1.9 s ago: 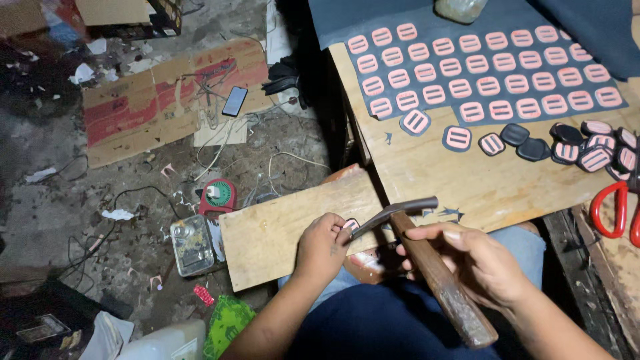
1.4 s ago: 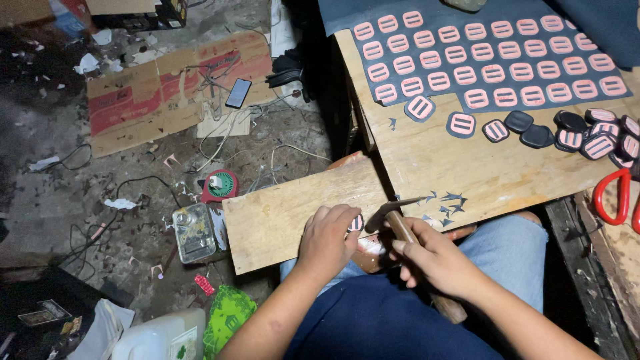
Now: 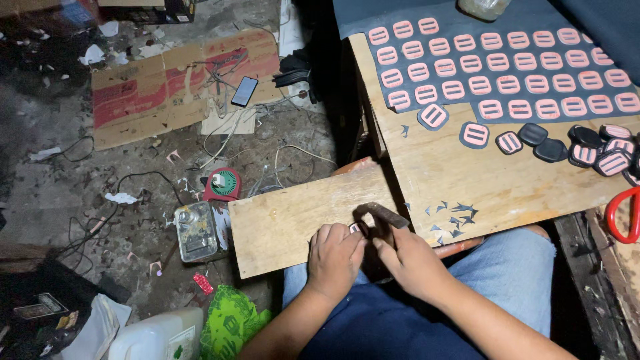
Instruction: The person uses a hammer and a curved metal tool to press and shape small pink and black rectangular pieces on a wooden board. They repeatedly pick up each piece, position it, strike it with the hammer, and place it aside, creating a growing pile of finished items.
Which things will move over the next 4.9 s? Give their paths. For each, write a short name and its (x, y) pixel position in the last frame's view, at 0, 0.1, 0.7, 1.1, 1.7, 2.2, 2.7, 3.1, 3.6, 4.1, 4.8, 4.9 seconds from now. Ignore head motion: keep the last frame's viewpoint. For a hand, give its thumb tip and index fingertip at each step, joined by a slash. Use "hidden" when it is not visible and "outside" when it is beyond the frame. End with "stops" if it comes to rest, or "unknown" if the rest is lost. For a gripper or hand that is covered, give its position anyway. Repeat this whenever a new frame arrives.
wooden-handled hammer: (392, 238) (393, 242) (384, 238) (392, 237) (389, 232) (406, 236) (390, 228) (386, 229) (382, 237) (382, 231) (376, 240) (375, 237)
left hand: (365, 243)/(362, 238) (363, 245)/(365, 235) (362, 251)/(365, 238) (366, 244)/(365, 233) (364, 247)/(364, 241) (360, 242)/(361, 233) (365, 248)/(360, 237) (358, 245)/(358, 235) (362, 248)/(355, 238) (356, 243)/(356, 230) (358, 253)/(355, 252) (355, 258)/(355, 250)
right hand: (379, 244)/(381, 232) (383, 242)/(386, 234) (373, 244)/(380, 231) (381, 240)/(385, 212) (380, 241)/(380, 217) (393, 238)/(396, 218) (377, 237)/(386, 229) (374, 235)/(376, 219) (371, 247)/(373, 226) (371, 235)/(375, 224) (367, 247)/(367, 231) (365, 250)/(363, 232)

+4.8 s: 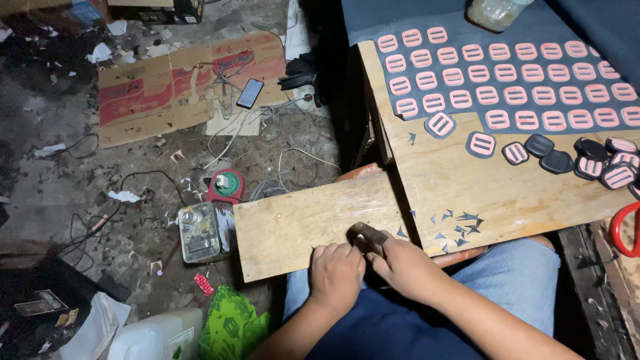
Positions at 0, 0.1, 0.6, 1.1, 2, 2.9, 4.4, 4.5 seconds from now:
wooden-handled hammer: (380, 246) (379, 243) (392, 243) (440, 254) (481, 218) stops
pink and black buckle piece: (357, 241) (357, 237) (362, 236) (359, 226) (399, 206) (565, 156) (567, 150) (567, 150)
pink and black buckle piece: (481, 145) (481, 145) (481, 145) (481, 145) (481, 145) (481, 145) (384, 164) (386, 172)
left hand: (362, 258)/(359, 258) (359, 263)/(358, 255) (361, 259)/(360, 249) (357, 227)/(355, 213) (388, 214)/(390, 203) (407, 225)/(407, 213) (387, 157)/(387, 156) (390, 167)/(387, 171)
right hand: (372, 253)/(371, 237) (370, 256)/(368, 238) (378, 254)/(375, 247) (430, 240)/(419, 242) (460, 218)/(468, 194) (558, 154)/(568, 146) (498, 259)/(508, 217) (503, 257)/(515, 220)

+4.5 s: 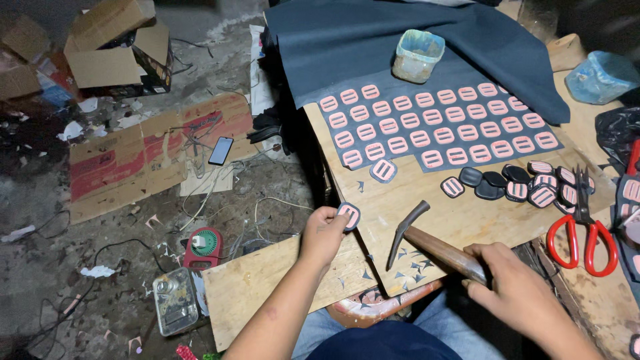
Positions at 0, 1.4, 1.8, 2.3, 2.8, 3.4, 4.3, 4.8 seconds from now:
wooden-handled hammer: (438, 250) (401, 175) (321, 163) (334, 164) (341, 163) (345, 164) (354, 164) (355, 164)
pink and black buckle piece: (347, 216) (347, 201) stops
left hand: (349, 212)/(347, 215) (345, 193)/(345, 191) (344, 192)/(341, 192) (343, 193)/(342, 192) (343, 194)/(338, 196) (343, 195)/(339, 195) (343, 196)/(340, 196) (343, 196)/(335, 194)
right hand: (464, 285)/(467, 248) (380, 206)/(386, 193) (349, 190)/(354, 174) (358, 193)/(364, 178) (362, 193)/(365, 178) (366, 193)/(369, 177) (371, 195)/(374, 179) (371, 196)/(372, 180)

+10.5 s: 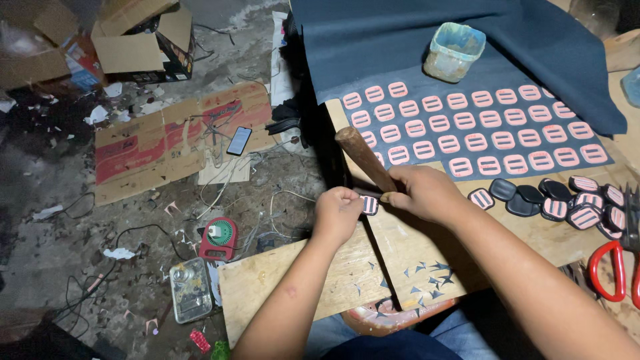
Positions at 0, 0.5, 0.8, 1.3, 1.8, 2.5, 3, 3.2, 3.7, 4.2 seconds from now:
wooden-handled hammer: (370, 165) (378, 168) (372, 166) (366, 172) (366, 176) (364, 173) (490, 204) (485, 294) (422, 318) (447, 329)
pink and black buckle piece: (368, 205) (367, 206) (368, 206) (370, 207) (371, 208) (370, 208) (362, 222) (357, 268) (351, 293) (360, 287)
left hand: (361, 200)/(358, 200) (359, 200)/(360, 202) (365, 201)/(361, 201) (365, 199)/(361, 199) (363, 204)/(359, 203) (362, 203)/(362, 205) (356, 221)/(348, 216) (350, 266)/(347, 263) (359, 307)/(353, 292) (363, 290)/(362, 274)
right hand: (385, 202)/(392, 186) (391, 206)/(396, 189) (387, 202)/(393, 187) (391, 203)/(394, 187) (393, 203)/(396, 187) (395, 203)/(392, 189) (438, 223)/(440, 207) (456, 282)/(443, 248) (414, 308)/(398, 266) (430, 283)/(421, 289)

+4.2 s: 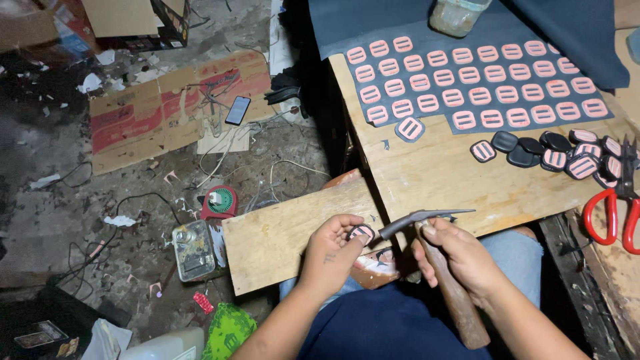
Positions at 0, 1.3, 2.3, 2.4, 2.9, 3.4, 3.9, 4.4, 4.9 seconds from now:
wooden-handled hammer: (443, 270) (418, 257) (376, 262) (379, 259) (381, 255) (376, 254) (382, 251) (374, 251) (373, 253)
pink and black buckle piece: (361, 235) (358, 244) (343, 253) (343, 251) (343, 254) (347, 253) (347, 254) stops
left hand: (364, 237)/(363, 223) (365, 244)/(367, 237) (351, 269)/(350, 259) (350, 268)/(351, 255) (355, 269)/(353, 256) (354, 271)/(353, 262) (351, 272)/(353, 257) (354, 268)/(354, 259) (353, 276)/(350, 271)
right hand: (429, 229)/(419, 236) (397, 257)/(388, 243) (369, 268)/(360, 240) (372, 268)/(365, 243) (374, 265)/(370, 245) (365, 261)/(360, 236) (374, 260)/(367, 230) (367, 261)/(361, 239) (363, 263)/(357, 235)

